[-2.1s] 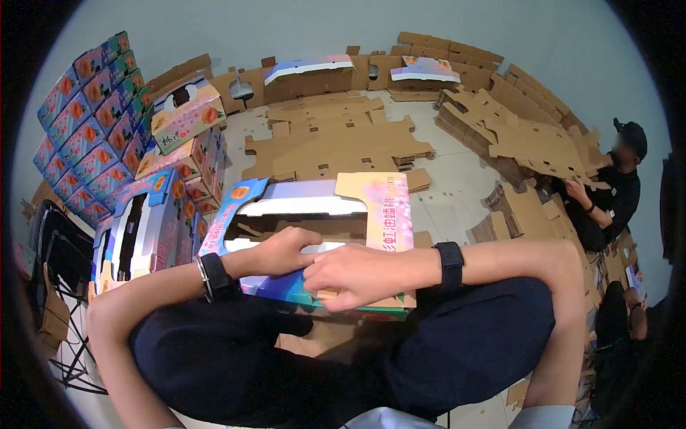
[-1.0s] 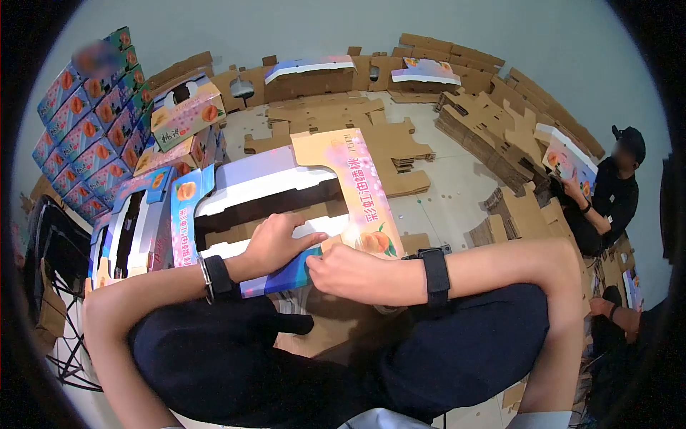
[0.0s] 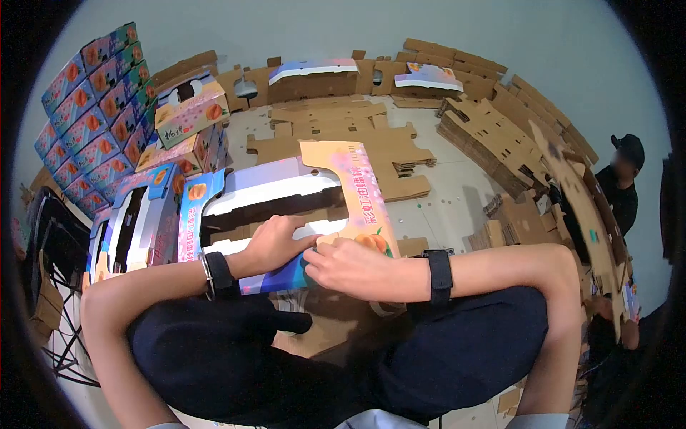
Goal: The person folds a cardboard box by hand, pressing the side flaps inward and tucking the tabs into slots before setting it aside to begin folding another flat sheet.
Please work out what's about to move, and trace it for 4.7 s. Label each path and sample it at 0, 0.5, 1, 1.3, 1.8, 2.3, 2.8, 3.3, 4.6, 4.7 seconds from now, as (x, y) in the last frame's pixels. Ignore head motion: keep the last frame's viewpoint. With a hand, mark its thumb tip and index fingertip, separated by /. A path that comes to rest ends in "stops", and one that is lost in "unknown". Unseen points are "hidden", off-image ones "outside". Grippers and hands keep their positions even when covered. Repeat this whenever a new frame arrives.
colorful peach-print cardboard box: (287, 217) (291, 218) (289, 219) (293, 220) (315, 206) (320, 221) (337, 267) stops
left hand: (317, 239)/(304, 232) (305, 249)/(304, 239) (308, 245)/(310, 239) (314, 249)/(317, 237) (304, 237)/(286, 233) (313, 211)/(291, 237) (333, 250)/(320, 263) (332, 256)/(323, 266) (316, 247)/(315, 252) (311, 250)/(316, 247)
right hand: (338, 277)/(328, 267) (324, 290)/(323, 274) (339, 283)/(312, 232) (338, 286)/(309, 239) (379, 255)/(347, 213) (358, 236)/(345, 214) (331, 266)/(345, 271) (329, 270)/(336, 276) (329, 285)/(334, 280) (329, 282)/(331, 275)

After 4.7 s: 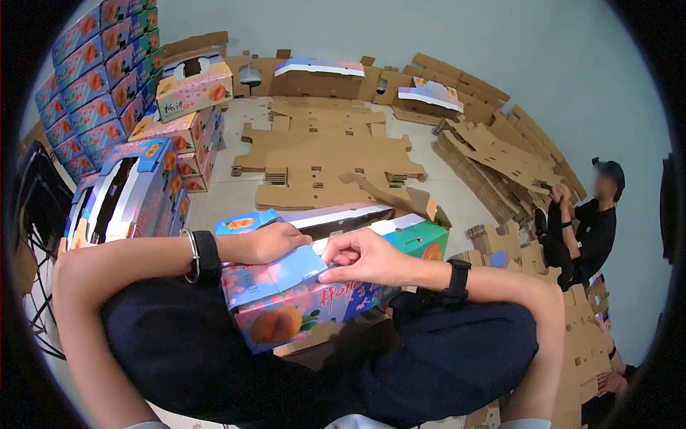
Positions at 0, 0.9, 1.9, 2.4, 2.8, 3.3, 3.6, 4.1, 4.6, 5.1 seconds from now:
left hand: (302, 246)/(306, 244) (302, 226)/(299, 233) (302, 231)/(297, 249) (295, 232)/(297, 239) (299, 237)/(299, 249) (307, 244)/(307, 255) (314, 243)/(314, 256) (308, 245)/(294, 253) stops
right hand: (323, 281)/(324, 274) (322, 258)/(322, 251) (313, 252)/(317, 252) (312, 270)/(315, 257) (307, 260)/(313, 254) (296, 244)/(310, 249) (299, 265)/(310, 254) (356, 249)/(360, 237) stops

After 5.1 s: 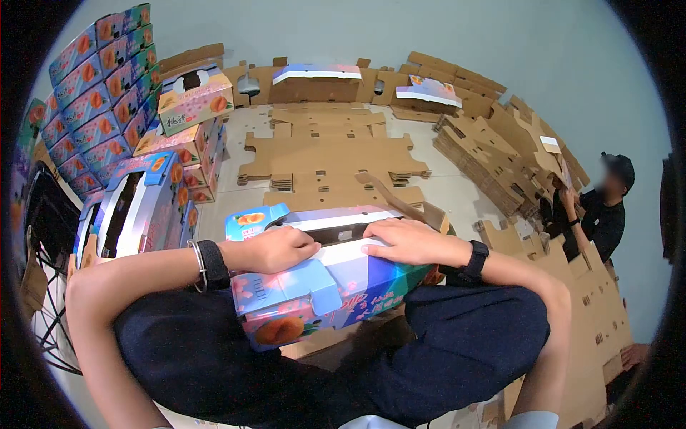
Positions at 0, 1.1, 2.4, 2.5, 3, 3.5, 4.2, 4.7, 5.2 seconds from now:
colorful peach-print cardboard box: (337, 263) (344, 239) (345, 213) (341, 212) (342, 210) (347, 193) (371, 164) (381, 195) (369, 171)
left hand: (318, 248)/(306, 255) (335, 220)/(317, 228) (271, 216)/(270, 208) (239, 220)/(239, 211) (265, 269)/(278, 254) (291, 248)/(305, 227) (282, 131)/(312, 110) (252, 129)/(267, 108) (282, 104)/(293, 86)
right hand: (366, 250)/(370, 240) (381, 226)/(383, 217) (418, 270)/(410, 260) (413, 278)/(407, 264) (413, 275)/(403, 262) (418, 237)/(404, 225) (516, 175)/(510, 151) (546, 180)/(554, 172) (475, 116)/(481, 108)

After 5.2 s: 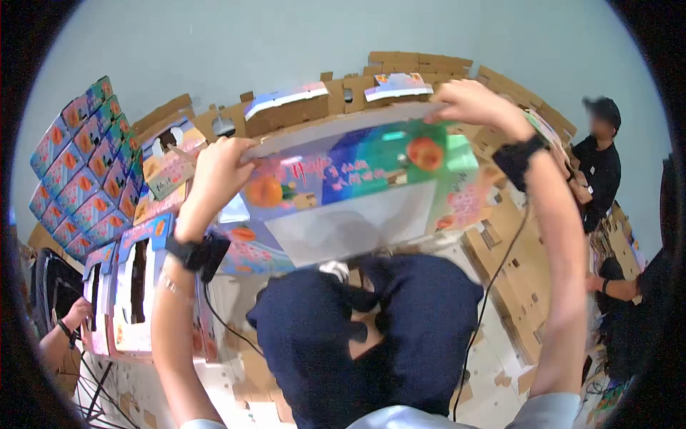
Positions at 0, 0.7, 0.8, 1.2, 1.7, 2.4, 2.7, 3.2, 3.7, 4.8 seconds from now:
colorful peach-print cardboard box: (348, 193) (325, 158) (326, 184) (326, 184) (326, 184) (326, 184) (326, 185) (325, 184) (323, 185) (328, 176)
left hand: (249, 164)/(254, 145) (289, 211)/(293, 195) (293, 240)/(296, 224) (268, 237)/(261, 223) (264, 242)/(263, 238) (274, 246)/(266, 231) (270, 245)/(268, 232) (283, 245)/(284, 227) (284, 250)/(292, 231) (235, 232)/(229, 214)
right hand: (430, 122)/(435, 109) (387, 180)/(380, 172) (394, 219)/(391, 210) (386, 231)/(388, 223) (381, 234)/(384, 231) (376, 211)/(377, 209) (373, 220)/(375, 211) (368, 218)/(366, 203) (367, 220)/(365, 209) (342, 203)/(343, 201)

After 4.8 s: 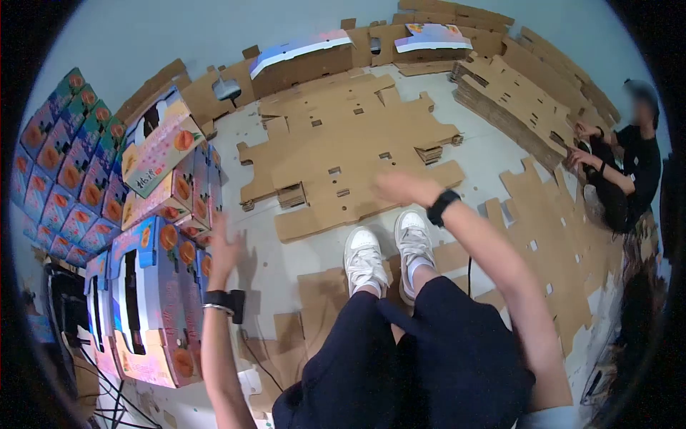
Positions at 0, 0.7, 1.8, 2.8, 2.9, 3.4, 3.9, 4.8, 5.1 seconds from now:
colorful peach-print cardboard box: (145, 300) (145, 288) (326, 266) (329, 284) (324, 282) (321, 264) (324, 259) (342, 259) (348, 255)
left hand: (236, 234)/(226, 210) (128, 291)/(139, 313) (382, 317)/(337, 312) (362, 307)/(330, 304) (361, 307)/(328, 304) (350, 297)/(324, 295) (337, 291)/(314, 288) (320, 285)/(302, 295) (338, 290)/(316, 294)
right hand: (379, 195)/(379, 190) (341, 390)/(338, 363) (407, 371)/(388, 355) (403, 385)/(403, 363) (404, 385)/(408, 360) (414, 356)/(418, 328) (428, 338)/(437, 316) (424, 330)/(411, 326) (383, 370)/(339, 349)

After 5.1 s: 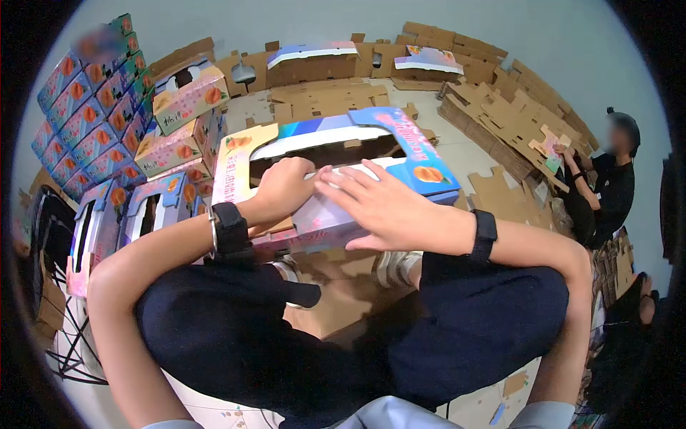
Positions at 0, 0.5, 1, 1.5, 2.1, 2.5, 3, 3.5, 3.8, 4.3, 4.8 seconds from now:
colorful peach-print cardboard box: (332, 177) (346, 171) (337, 193) (325, 218) (337, 225) (337, 225) (337, 228) (339, 229) (337, 229) (347, 237) (346, 237)
left hand: (325, 176)/(307, 187) (337, 176)/(323, 186) (335, 172)/(325, 191) (334, 185)/(313, 210) (333, 190)/(314, 214) (320, 186)/(311, 202) (321, 185)/(306, 211) (320, 187)/(312, 208) (324, 193)/(313, 209) (322, 190)/(322, 211) (321, 188)/(325, 210)
right hand: (352, 238)/(324, 185) (368, 238)/(352, 166) (381, 217)/(352, 186) (347, 211)/(357, 215) (338, 213)/(336, 222) (334, 223)/(327, 216) (330, 216)/(330, 220) (330, 213)/(331, 217) (331, 229)/(332, 229) (328, 223)/(334, 226) (320, 212)/(330, 220)

